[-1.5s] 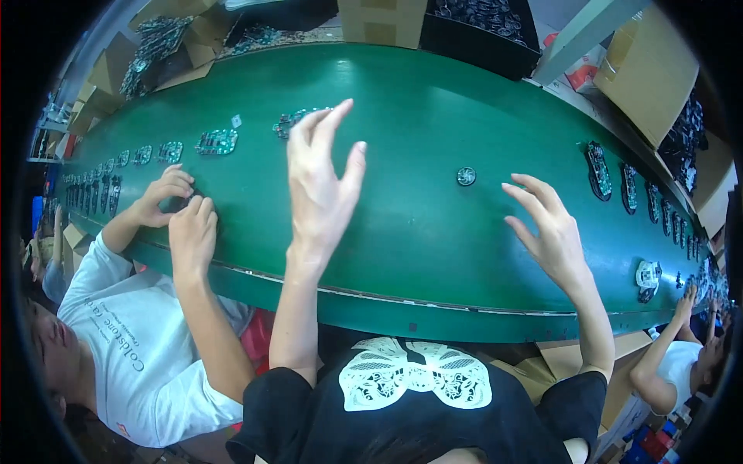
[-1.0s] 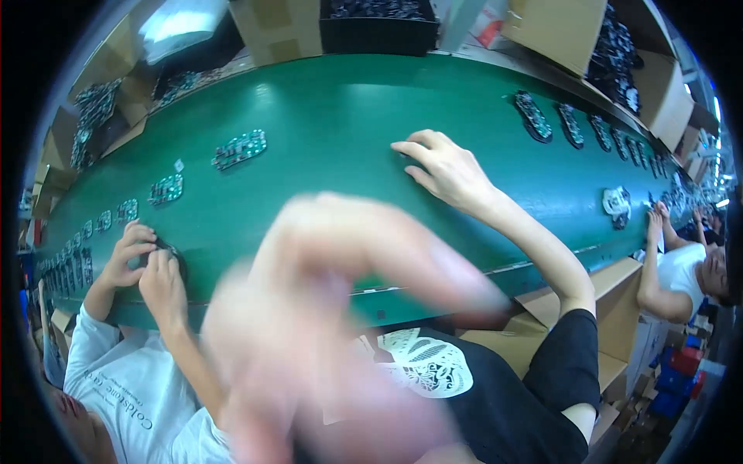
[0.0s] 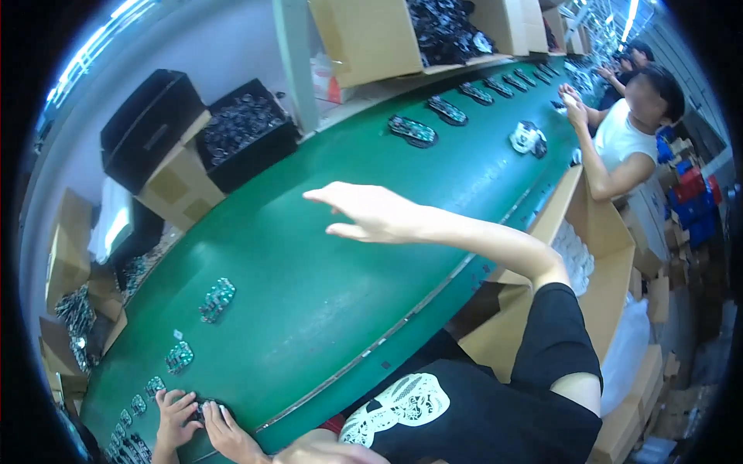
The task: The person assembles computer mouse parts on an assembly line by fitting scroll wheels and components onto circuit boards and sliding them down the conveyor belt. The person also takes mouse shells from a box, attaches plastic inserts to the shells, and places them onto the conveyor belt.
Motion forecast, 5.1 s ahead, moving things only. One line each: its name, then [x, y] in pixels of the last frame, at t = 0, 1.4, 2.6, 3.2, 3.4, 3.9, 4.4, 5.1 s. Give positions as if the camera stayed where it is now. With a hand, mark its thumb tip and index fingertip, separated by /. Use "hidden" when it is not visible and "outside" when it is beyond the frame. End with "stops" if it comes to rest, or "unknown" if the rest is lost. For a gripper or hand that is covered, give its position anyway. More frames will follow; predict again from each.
white mouse shell: hidden [502, 313] [507, 299] [588, 249] [581, 243] [424, 261] [394, 268] [392, 253]
black plastic insert: hidden hidden hidden hidden hidden hidden [418, 29] [445, 162]
left hand: outside [461, 278]/[467, 256] [462, 286]/[477, 276] [479, 273]/[479, 257] [474, 270]/[471, 253] [433, 286]/[427, 258] [408, 290]/[388, 266] [408, 266]/[378, 251]
right hand: [330, 229]/[308, 193] [508, 296]/[509, 298] [514, 299]/[505, 279] [591, 248]/[589, 243] [584, 243]/[582, 234] [477, 155]/[463, 136] [417, 34]/[410, 30] [457, 152]/[439, 130]

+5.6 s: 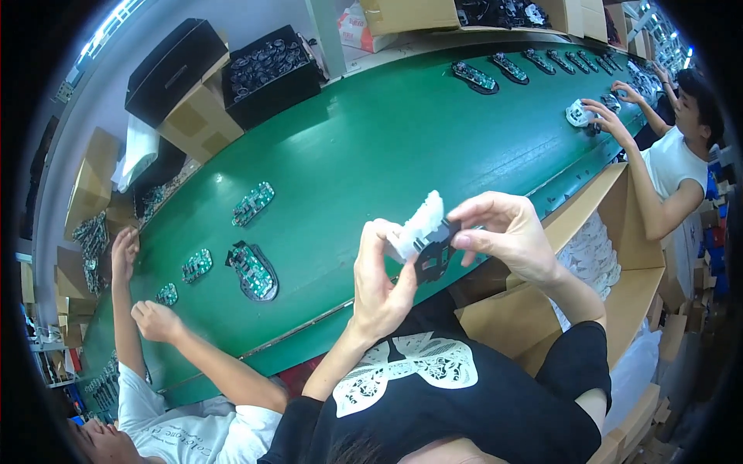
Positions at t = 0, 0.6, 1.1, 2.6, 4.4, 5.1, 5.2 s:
white mouse shell: [420, 225] [416, 235] [407, 240] [433, 214] [431, 240] [429, 228] [427, 228]
black plastic insert: [434, 252] [423, 253] [412, 251] [438, 214] [463, 246] [408, 204] [407, 203]
left hand: [412, 255]/[397, 236] [431, 301]/[400, 250] [432, 290]/[399, 261] [417, 244]/[399, 221] [437, 302]/[425, 266] [381, 204]/[422, 203] [384, 204]/[418, 203]
right hand: [455, 241]/[442, 215] [453, 257]/[450, 229] [443, 263]/[439, 219] [440, 235]/[425, 208] [456, 291]/[439, 257] [442, 256]/[427, 210] [441, 256]/[426, 211]

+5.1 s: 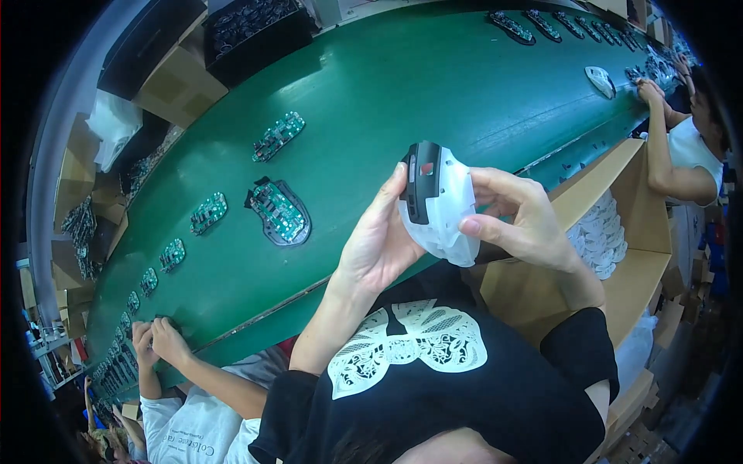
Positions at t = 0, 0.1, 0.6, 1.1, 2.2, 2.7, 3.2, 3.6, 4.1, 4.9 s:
white mouse shell: [443, 209] [443, 209] [430, 193] [427, 185] [559, 99] [572, 90] stops
black plastic insert: [420, 180] [420, 180] [414, 175] [413, 156] [552, 86] [566, 80] stops
black mouse base with green circuit board: [279, 212] [279, 212] [279, 212] [279, 212] [279, 212] [279, 212] [298, 190] [332, 179] [348, 176] [348, 176]
left hand: [389, 163]/[435, 163] [392, 164]/[430, 163] [381, 184]/[387, 162] [388, 191]/[385, 151] [296, 215]/[289, 191] [306, 219]/[303, 198] [330, 206]/[292, 171] [351, 204]/[316, 166] [278, 212]/[260, 193] [265, 197]/[249, 178]
right hand: [454, 231]/[440, 173] [454, 230]/[439, 174] [442, 230]/[442, 150] [442, 202]/[436, 147] [564, 98]/[563, 88] [530, 125]/[522, 114] [461, 163]/[450, 156] [300, 38]/[294, 35] outside outside

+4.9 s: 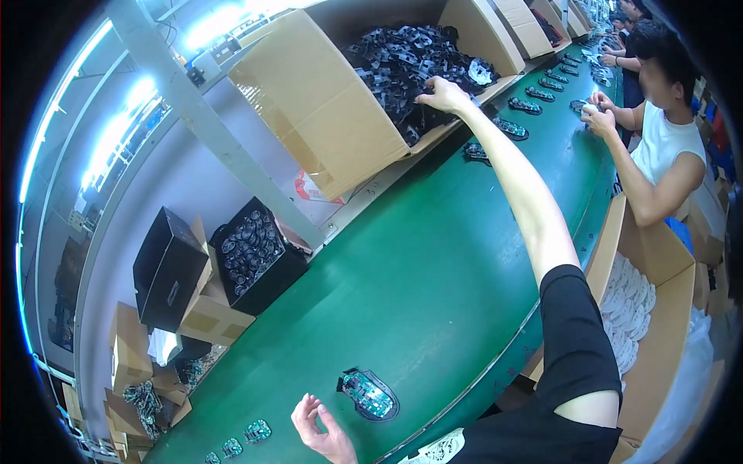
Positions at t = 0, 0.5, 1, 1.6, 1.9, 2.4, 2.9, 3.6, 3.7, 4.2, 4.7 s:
white mouse shell: hidden hidden hidden [606, 295] [596, 293] [602, 287] [544, 349] [449, 353] [439, 365] [414, 384] [417, 386]
black plastic insert: hidden hidden [423, 324] [423, 327] [419, 319] [412, 360] [443, 407] [425, 400] [432, 406] [445, 403] [473, 397]
black plastic insert: hidden hidden [437, 331] [475, 313] stops
black plastic insert: hidden hidden [450, 353] [491, 347] stops
left hand: [315, 410]/[299, 398] [317, 402]/[300, 389] [417, 371]/[403, 339] [424, 342]/[424, 311] [412, 338]/[418, 317] [401, 367]/[392, 343] [412, 418]/[412, 388] [395, 414]/[403, 392] [397, 416]/[404, 397] [443, 418]/[433, 408] [441, 412]/[433, 410]
right hand: [409, 104]/[426, 84] [435, 77]/[438, 68] [431, 319]/[421, 307] [626, 263]/[628, 252] [592, 299]/[597, 287] [602, 296]/[605, 289] [585, 351]/[565, 342] [488, 372]/[453, 369] [479, 384]/[448, 378] [455, 409]/[434, 406] [461, 413]/[449, 401]

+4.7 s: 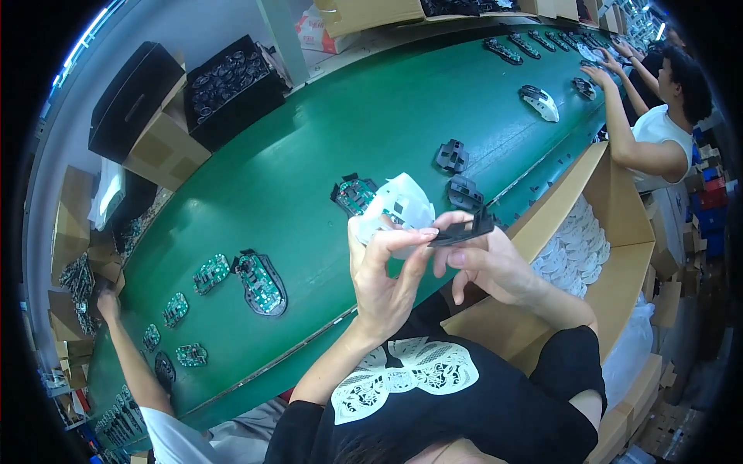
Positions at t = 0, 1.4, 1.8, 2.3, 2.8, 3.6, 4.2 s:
white mouse shell: [397, 209] [434, 265] [431, 267] [440, 261] [433, 242] [424, 251] [407, 298]
black plastic insert: [463, 230] [454, 270] [448, 261] [463, 260] [450, 243] [440, 252] [433, 298]
left hand: [423, 245]/[418, 234] [433, 284]/[422, 232] [427, 278]/[417, 227] [442, 297]/[431, 239] [426, 279]/[413, 222] [414, 287]/[407, 234] [420, 319]/[410, 279]
right hand: [449, 248]/[432, 235] [451, 279]/[456, 271] [441, 282]/[429, 250] [462, 265]/[451, 234] [442, 282]/[433, 199] [437, 283]/[433, 214] [436, 305]/[429, 273]

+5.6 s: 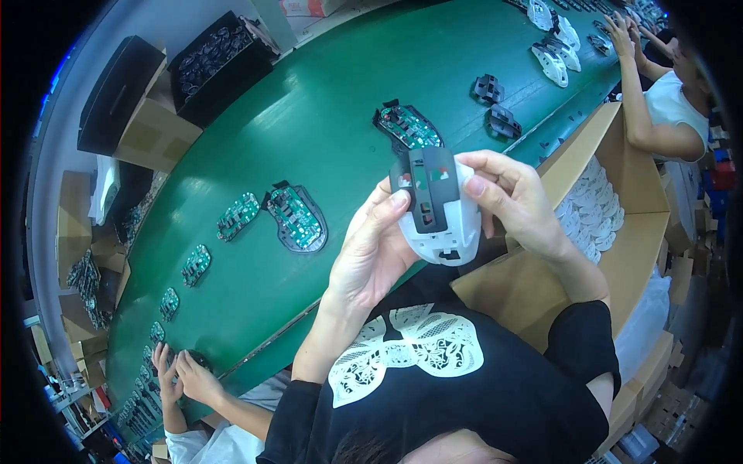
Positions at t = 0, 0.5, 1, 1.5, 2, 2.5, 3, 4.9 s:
white mouse shell: [441, 216] [526, 103] [522, 77] [515, 70] stops
black plastic insert: [426, 186] [522, 77] [512, 67] [503, 60] stops
black plastic insert: [486, 89] [486, 89] [486, 89] [486, 89] [500, 78] [504, 87] hidden hidden
black plastic insert: [503, 122] [503, 122] [503, 122] [503, 122] [503, 122] [512, 105] hidden hidden
black mouse base with green circuit board: [409, 130] [409, 130] [413, 129] [404, 133] [382, 138] stops
left hand: [393, 191]/[414, 173] [413, 209]/[393, 164] [420, 172]/[415, 127] [423, 178]/[431, 143] [385, 198]/[388, 163] [368, 213]/[373, 180] [302, 227]/[296, 198] [193, 230]/[224, 206]
right hand: [456, 192]/[439, 163] [530, 106]/[526, 79] [525, 74]/[527, 68] [484, 86]/[492, 64] [484, 92]/[480, 77] [502, 124]/[486, 92] outside [206, 84]/[212, 66]

